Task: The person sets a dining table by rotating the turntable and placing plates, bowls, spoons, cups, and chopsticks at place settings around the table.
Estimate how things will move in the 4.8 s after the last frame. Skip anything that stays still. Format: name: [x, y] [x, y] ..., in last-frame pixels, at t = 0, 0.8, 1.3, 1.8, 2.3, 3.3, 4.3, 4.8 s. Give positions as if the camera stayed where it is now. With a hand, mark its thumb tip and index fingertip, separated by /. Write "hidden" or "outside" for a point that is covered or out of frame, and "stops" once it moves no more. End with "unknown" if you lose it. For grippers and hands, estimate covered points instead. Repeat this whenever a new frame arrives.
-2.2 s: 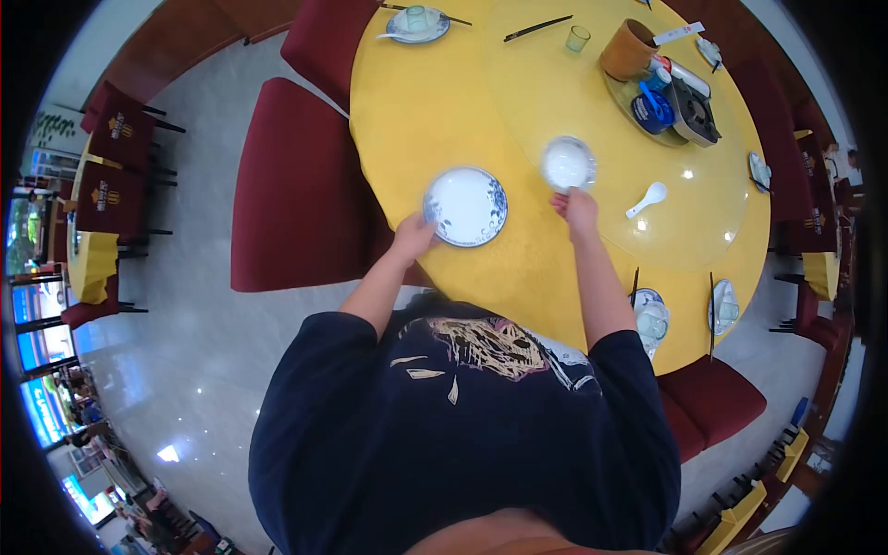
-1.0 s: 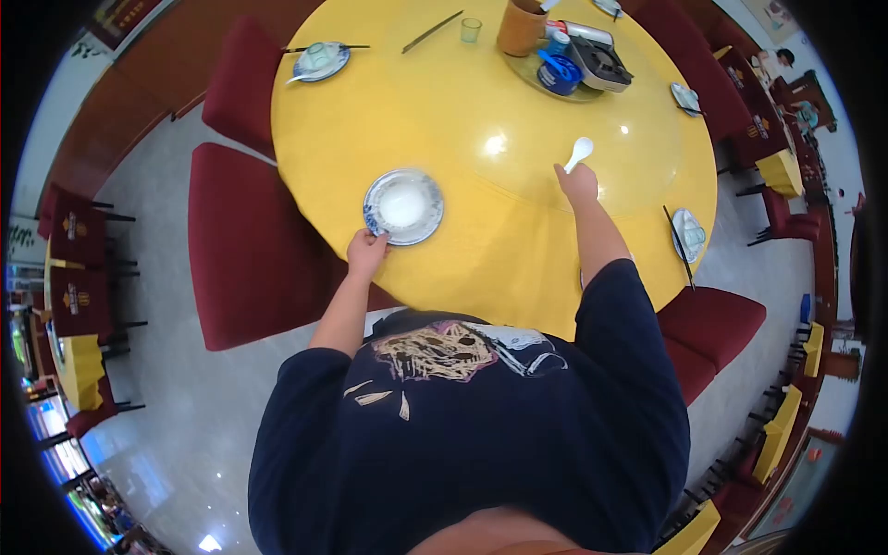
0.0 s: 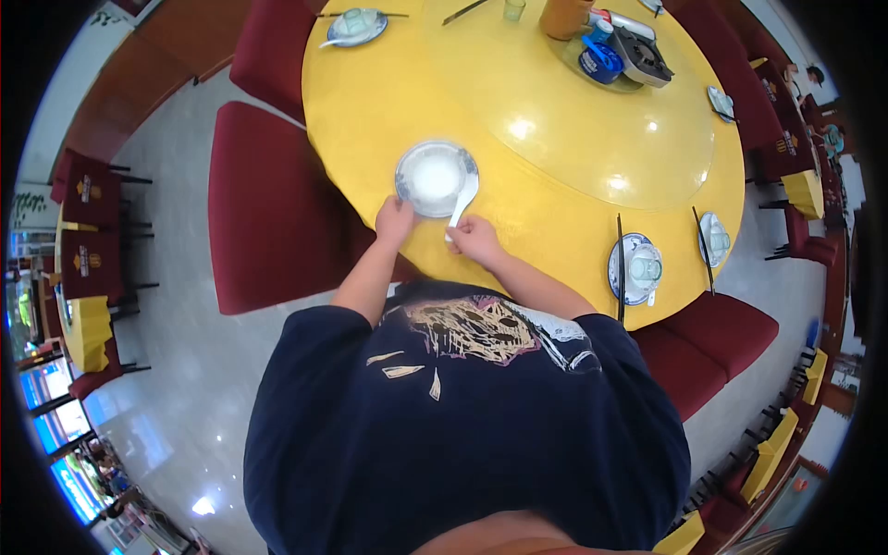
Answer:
pair of black chopsticks: [465, 11] [465, 11] [476, 2] [455, 23] [437, 85] [413, 165] [416, 164] [404, 169]
small greenish glass cup: [515, 8] [515, 8] [515, 8] [514, 9] [511, 57] [476, 163] [427, 176] [436, 174]
left hand: [405, 203]/[402, 202] [435, 48]/[427, 30] [450, 24]/[454, 13] [430, 37]/[427, 32] [387, 108]/[392, 109] [373, 193]/[368, 186] [373, 195]/[364, 186] [367, 212]/[335, 188]
right hand: [448, 229]/[452, 231] [534, 213]/[527, 219] [546, 105]/[540, 114] [507, 13]/[528, 11] [509, 53]/[517, 55] [459, 177]/[485, 151] [432, 192]/[433, 153] [458, 231]/[473, 205]

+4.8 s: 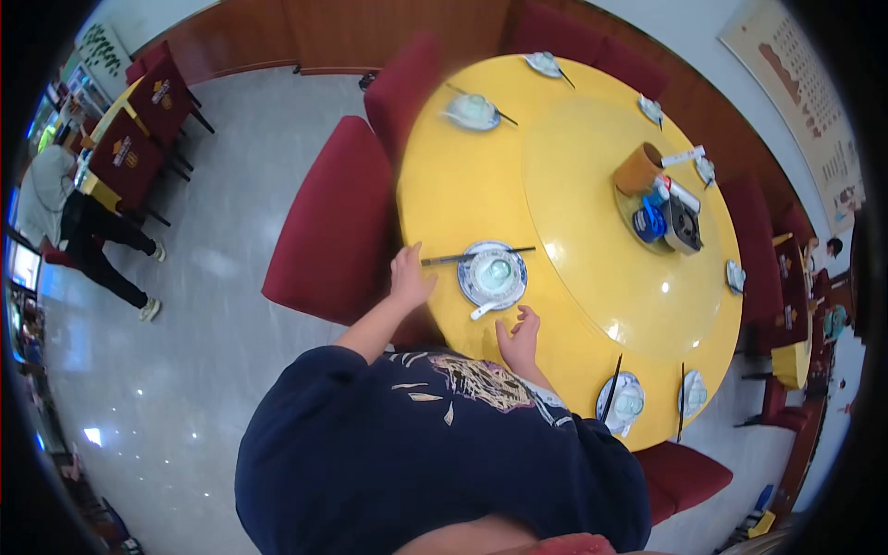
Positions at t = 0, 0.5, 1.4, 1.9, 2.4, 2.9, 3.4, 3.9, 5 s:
pair of black chopsticks: [476, 255] [501, 252] [589, 299] [569, 289] [564, 282] [562, 282] [563, 284] [576, 283] [613, 347]
pair of black chopsticks: [612, 388] [617, 380] [568, 309] [560, 291] [555, 281] [554, 280] [559, 282] [572, 285] [611, 343]
left hand: [433, 276]/[416, 243] [456, 268]/[451, 263] [549, 332]/[550, 336] [537, 321]/[542, 322] [536, 314]/[540, 316] [532, 316]/[537, 316] [533, 320]/[536, 320] [545, 326]/[551, 322] [560, 370]/[555, 368]
right hand: [500, 323]/[521, 307] [604, 398]/[618, 395] [538, 355]/[544, 349] [699, 474]/[719, 449] [733, 549]/outside outside unknown

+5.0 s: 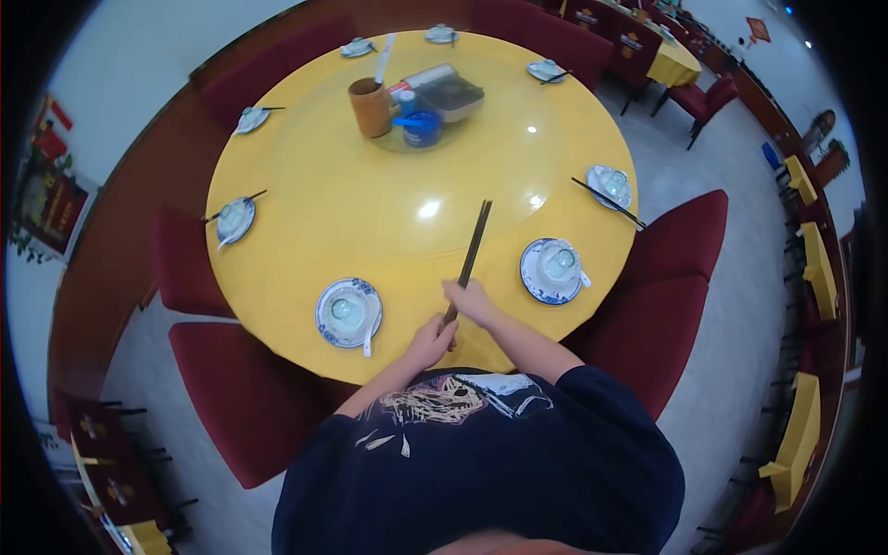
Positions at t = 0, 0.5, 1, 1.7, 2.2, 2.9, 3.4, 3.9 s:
pair of black chopsticks: [468, 264] [413, 230] [384, 214] [381, 214] [385, 215] [383, 211] [382, 205] [379, 216]
pair of black chopsticks: [472, 257] [417, 229] [388, 214] [389, 214] [391, 215] [389, 211] [386, 204] [383, 215]
left hand: [454, 324]/[453, 324] [414, 272]/[419, 282] [388, 241]/[375, 254] [386, 241]/[374, 256] [386, 256]/[348, 253] [403, 264]/[382, 240] [383, 247]/[379, 234] [393, 256]/[363, 245]
right hand: [444, 283]/[449, 297] [460, 264]/[450, 277] [514, 318]/[503, 327] [516, 334]/[506, 341] [510, 380]/[499, 385] [567, 282]/[564, 281] [590, 267]/[587, 268] [585, 261]/[585, 257]

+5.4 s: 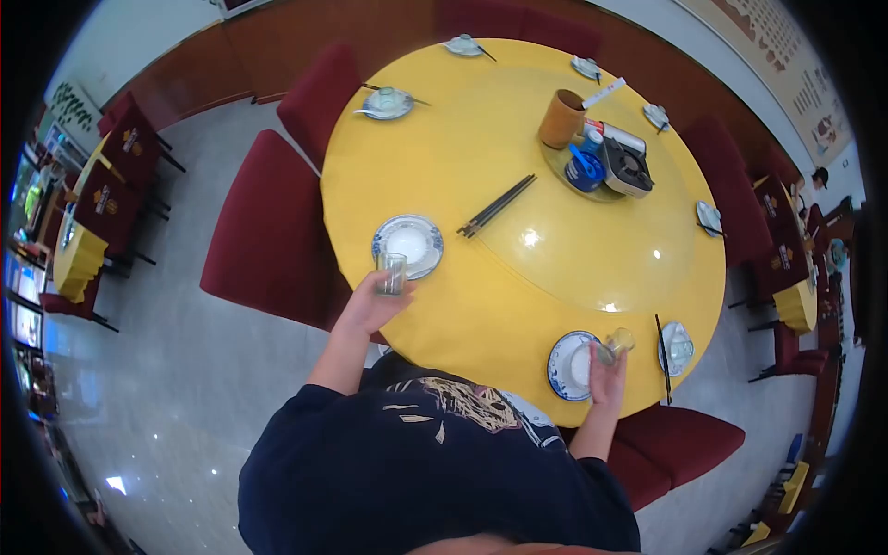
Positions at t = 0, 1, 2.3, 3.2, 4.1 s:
small white bowl: [405, 246] [405, 246] [405, 246] [460, 311] [471, 335]
small greenish glass cup: [391, 273] [559, 198] [571, 189] stops
small greenish glass cup: [615, 345] [587, 232] [588, 202] stops
small white bowl: [583, 366] [583, 366] [583, 366] [511, 324] [471, 333]
left hand: [388, 273]/[403, 268] [562, 209]/[564, 186] [426, 212]/[410, 182] [440, 303]/[435, 303] [455, 329]/[455, 320]
right hand: [626, 349]/[613, 339] [579, 229]/[602, 228] [622, 350]/[640, 350] [528, 336]/[529, 328] [489, 345]/[494, 337]

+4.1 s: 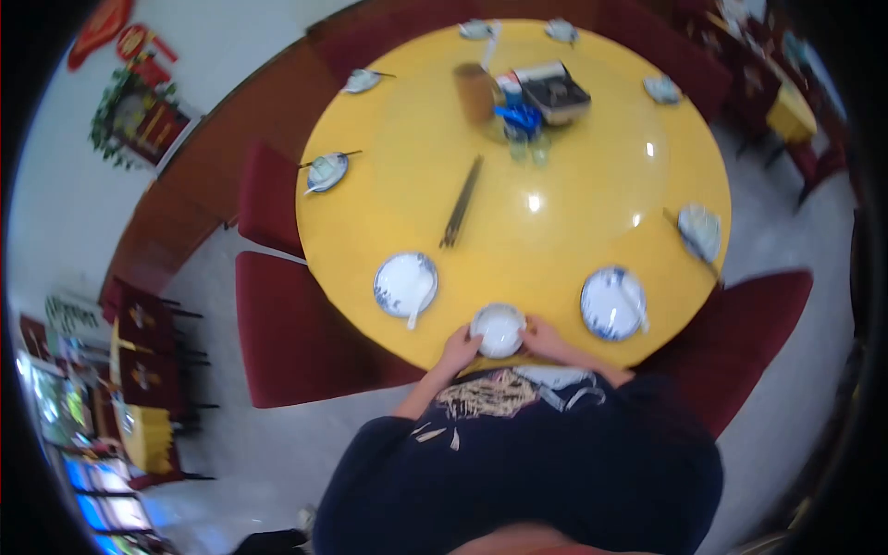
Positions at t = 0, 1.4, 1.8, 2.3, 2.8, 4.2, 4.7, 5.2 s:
small white bowl: [497, 332] [532, 196] stops
white ceramic spoon: [419, 298] [418, 301] [479, 319] [488, 322] [487, 322] [586, 193] [573, 180] [570, 182]
small white bowl: [497, 329] [530, 194] stops
white ceramic spoon: [634, 297] hidden [623, 290] [549, 308] [486, 323] [586, 191] [571, 178] [569, 181]
left hand: [479, 335]/[477, 326] [413, 326]/[419, 327] [486, 347]/[487, 347] [496, 351]/[500, 344] [496, 354]/[501, 339] [423, 230]/[440, 237] [429, 222]/[444, 225] [424, 236]/[441, 238]
right hand: [518, 332]/[521, 321] [542, 205]/[545, 209] [624, 308]/[635, 291] [551, 312]/[559, 298] [488, 335]/[503, 325] [585, 205]/[597, 208] [574, 192]/[582, 190] [584, 194]/[602, 188]

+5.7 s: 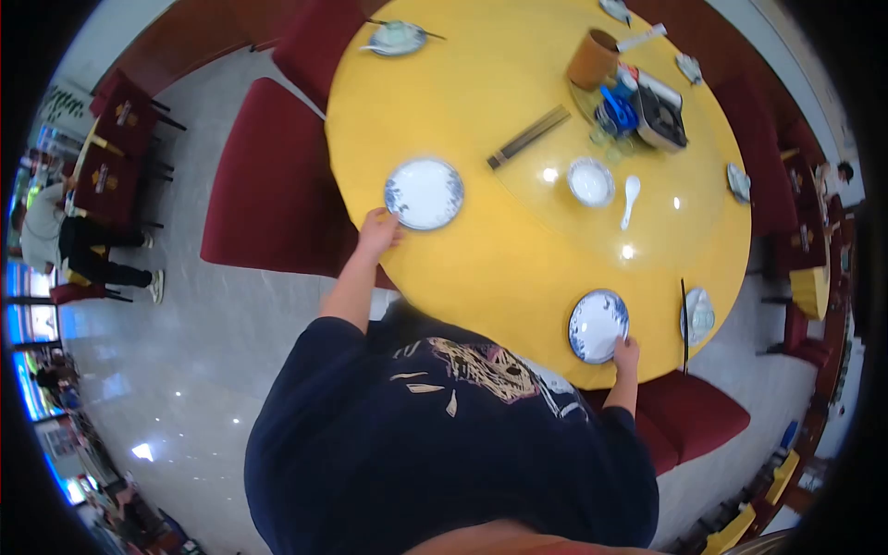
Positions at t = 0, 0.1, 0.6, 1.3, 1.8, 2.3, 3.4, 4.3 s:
blue-patterned white plate: [423, 193] [423, 194] [395, 248] [400, 252] [418, 255] [474, 125] [494, 62] [236, 173]
blue-patterned white plate: [598, 326] [589, 319] [440, 258] [403, 250] [420, 253] [475, 123] [495, 60] [235, 170]
left hand: [397, 215]/[385, 212] [402, 211]/[388, 203] [382, 261]/[378, 243] [382, 248]/[378, 244] [398, 251]/[401, 248] [443, 142]/[445, 141] [478, 95]/[468, 113] [265, 373]/[271, 376]
right hand: [615, 337]/[620, 338] [608, 337]/[604, 336] [487, 278]/[482, 272] [453, 276]/[460, 277] [453, 279]/[459, 280] [524, 292]/[514, 295] [531, 296]/[518, 302] [194, 237]/[197, 237]

